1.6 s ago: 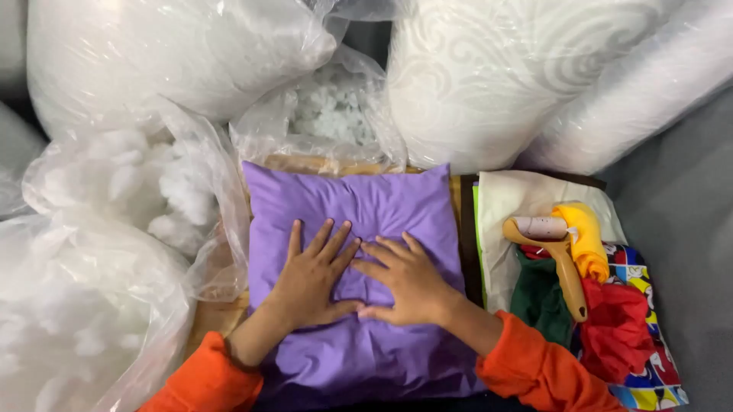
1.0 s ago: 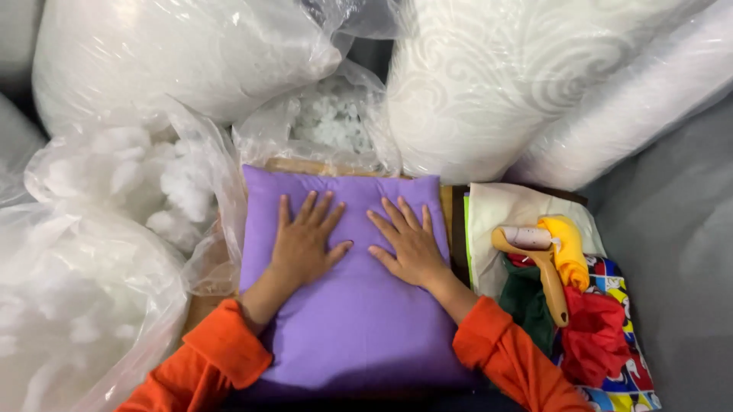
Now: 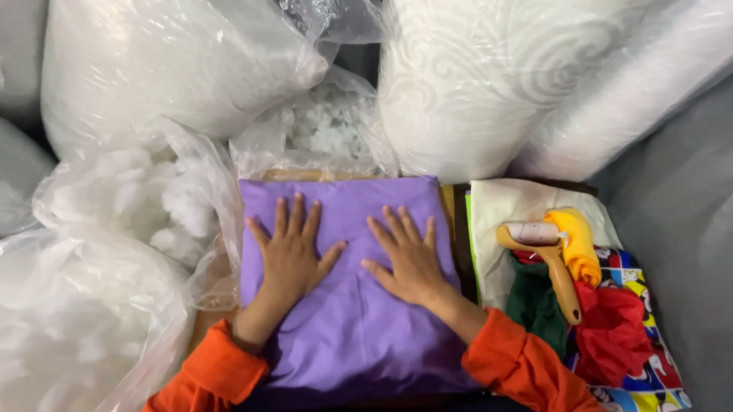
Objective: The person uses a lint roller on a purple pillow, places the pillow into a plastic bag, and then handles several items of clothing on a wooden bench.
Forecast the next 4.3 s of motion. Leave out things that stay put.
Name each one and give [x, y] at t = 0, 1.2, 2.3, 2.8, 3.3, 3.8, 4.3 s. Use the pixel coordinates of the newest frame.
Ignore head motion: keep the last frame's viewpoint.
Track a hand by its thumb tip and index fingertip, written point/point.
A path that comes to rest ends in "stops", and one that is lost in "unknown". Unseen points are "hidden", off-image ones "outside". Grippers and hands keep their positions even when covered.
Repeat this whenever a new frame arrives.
purple pillow: [353, 284] [353, 284] [353, 284] [353, 284] [358, 219] [362, 282] [368, 266]
left hand: [343, 246]/[318, 204] [362, 241]/[358, 194] [339, 264]/[330, 210] [298, 239]/[285, 205] [256, 167]/[248, 147] [244, 339]/[277, 338] [358, 261]/[345, 218]
right hand: [363, 265]/[369, 221] [355, 250]/[350, 204] [367, 276]/[365, 216] [372, 248]/[367, 211] [509, 167]/[505, 149] [499, 292]/[463, 300] [362, 282]/[359, 241]

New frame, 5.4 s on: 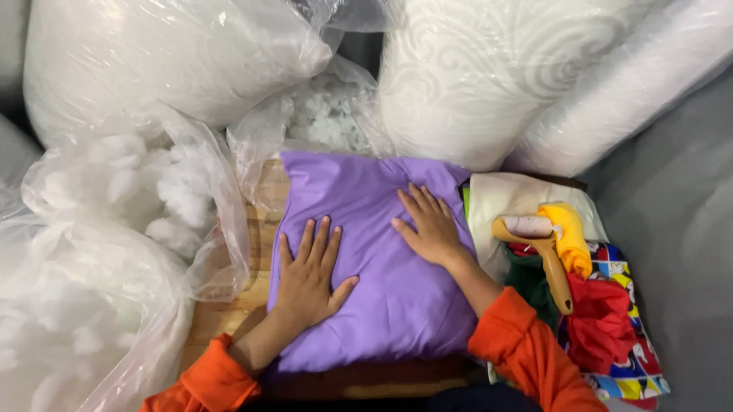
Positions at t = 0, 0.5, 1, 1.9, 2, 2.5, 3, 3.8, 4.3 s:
purple pillow: [372, 263] [374, 262] [370, 233] [389, 266] [383, 271] [367, 257] [355, 259] [365, 274] [365, 267]
left hand: [358, 281]/[339, 230] [315, 236]/[280, 219] [332, 246]/[315, 219] [330, 248]/[332, 230] [323, 266]/[325, 246] [244, 187]/[271, 186] [274, 210]/[247, 198] [345, 246]/[316, 199] [369, 232]/[361, 189]
right hand: [395, 223]/[399, 192] [439, 196]/[447, 169] [470, 202]/[455, 192] [445, 233]/[444, 217] [428, 237]/[431, 215] [431, 215]/[449, 203] [476, 202]/[485, 197] [362, 258]/[364, 209] [378, 226]/[376, 188]

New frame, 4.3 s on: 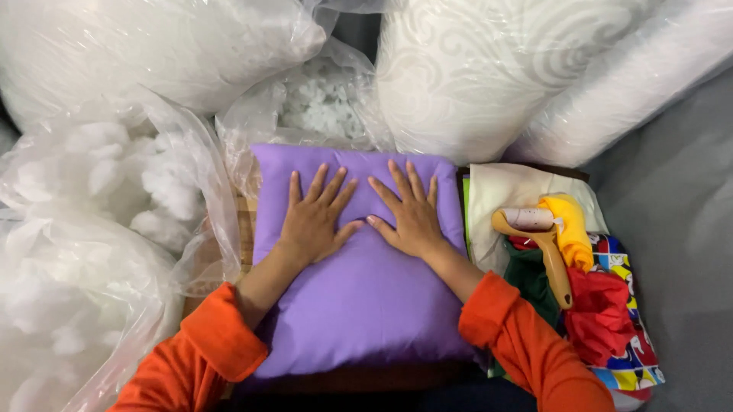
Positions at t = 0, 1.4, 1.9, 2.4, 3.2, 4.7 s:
lint roller with yellow handle: [541, 237] [541, 237] [541, 237] [541, 237] [541, 237] [339, 264]
left hand: [363, 226]/[355, 182] [372, 327]/[370, 267] [368, 302]/[357, 248] [333, 224]/[290, 179] [345, 314]/[346, 251] [384, 348]/[365, 290]
right hand: [372, 220]/[371, 180] [370, 328]/[367, 266] [383, 300]/[376, 252] [382, 248]/[384, 213] [385, 308]/[372, 263] [358, 295]/[340, 265]

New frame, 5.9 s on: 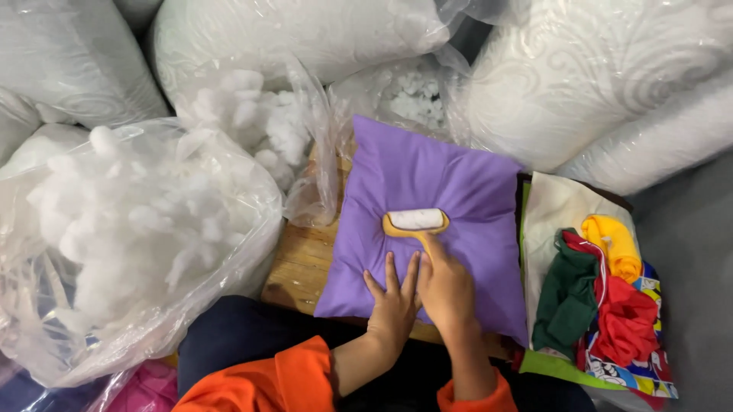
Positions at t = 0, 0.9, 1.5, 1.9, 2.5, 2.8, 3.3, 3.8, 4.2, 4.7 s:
lint roller with yellow handle: [420, 233] [418, 149] [403, 198] [403, 194] [410, 212] [393, 166] [425, 226] [467, 250] [452, 170] [501, 295]
left hand: [411, 301]/[429, 268] [415, 301]/[440, 268] [409, 296]/[429, 267] [413, 300]/[429, 269] [420, 319]/[432, 271] [417, 308]/[434, 272] [415, 311]/[433, 276] [422, 315]/[430, 279] [418, 310]/[427, 275] [443, 318]/[441, 245]
right hand: [425, 258]/[422, 233] [425, 169]/[421, 146] [406, 217]/[404, 193] [405, 217]/[405, 191] [416, 234]/[413, 206] [393, 186]/[395, 164] [431, 250]/[430, 218] [469, 276]/[473, 249] [452, 185]/[454, 168] [509, 329]/[513, 301]

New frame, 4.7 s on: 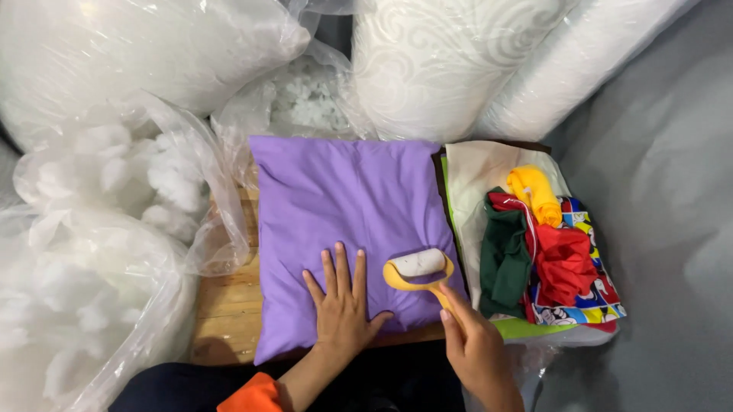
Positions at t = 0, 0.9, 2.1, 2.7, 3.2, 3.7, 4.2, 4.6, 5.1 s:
lint roller with yellow handle: [429, 284] [422, 245] [413, 234] [409, 250] [385, 204] [384, 201] [408, 242] [411, 250] [412, 248]
left hand: [390, 318]/[360, 251] [393, 325]/[362, 254] [391, 312]/[362, 259] [393, 316]/[359, 271] [396, 310]/[362, 267] [396, 307]/[362, 265] [393, 307]/[360, 261] [380, 331]/[399, 313] [369, 349]/[361, 343]
right hand: [445, 315]/[443, 285] [423, 269]/[422, 242] [416, 257]/[414, 230] [414, 278]/[411, 248] [385, 230]/[388, 204] [385, 227]/[388, 200] [418, 272]/[414, 239] [420, 279]/[416, 249] [423, 275]/[410, 246]

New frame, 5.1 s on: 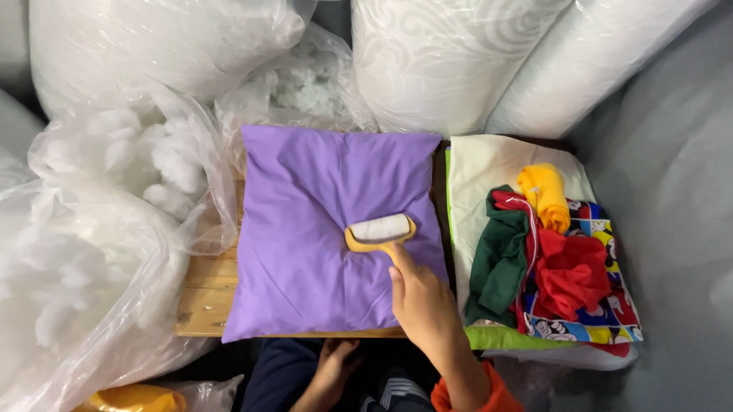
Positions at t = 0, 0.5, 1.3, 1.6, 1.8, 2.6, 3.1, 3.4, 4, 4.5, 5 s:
lint roller with yellow handle: [387, 244] [380, 246] [346, 220] [343, 207] [370, 263] [376, 171] [413, 322] [347, 282] [336, 270] [314, 265] [302, 251]
left hand: [353, 342]/[348, 335] [355, 328]/[349, 316] [328, 381]/[330, 387] [333, 329]/[329, 313] [352, 289]/[326, 254] [372, 304]/[316, 258] [359, 329]/[312, 274] [327, 325]/[260, 287] [328, 331]/[262, 291] [327, 328]/[260, 292] [324, 329]/[249, 292]
right hand: [395, 273]/[387, 243] [386, 277]/[384, 244] [349, 246]/[351, 219] [341, 233]/[345, 207] [378, 296]/[373, 260] [379, 192]/[381, 169] [428, 362]/[426, 329] [359, 314]/[354, 282] [352, 300]/[346, 268] [328, 297]/[321, 265] [308, 281]/[305, 250]

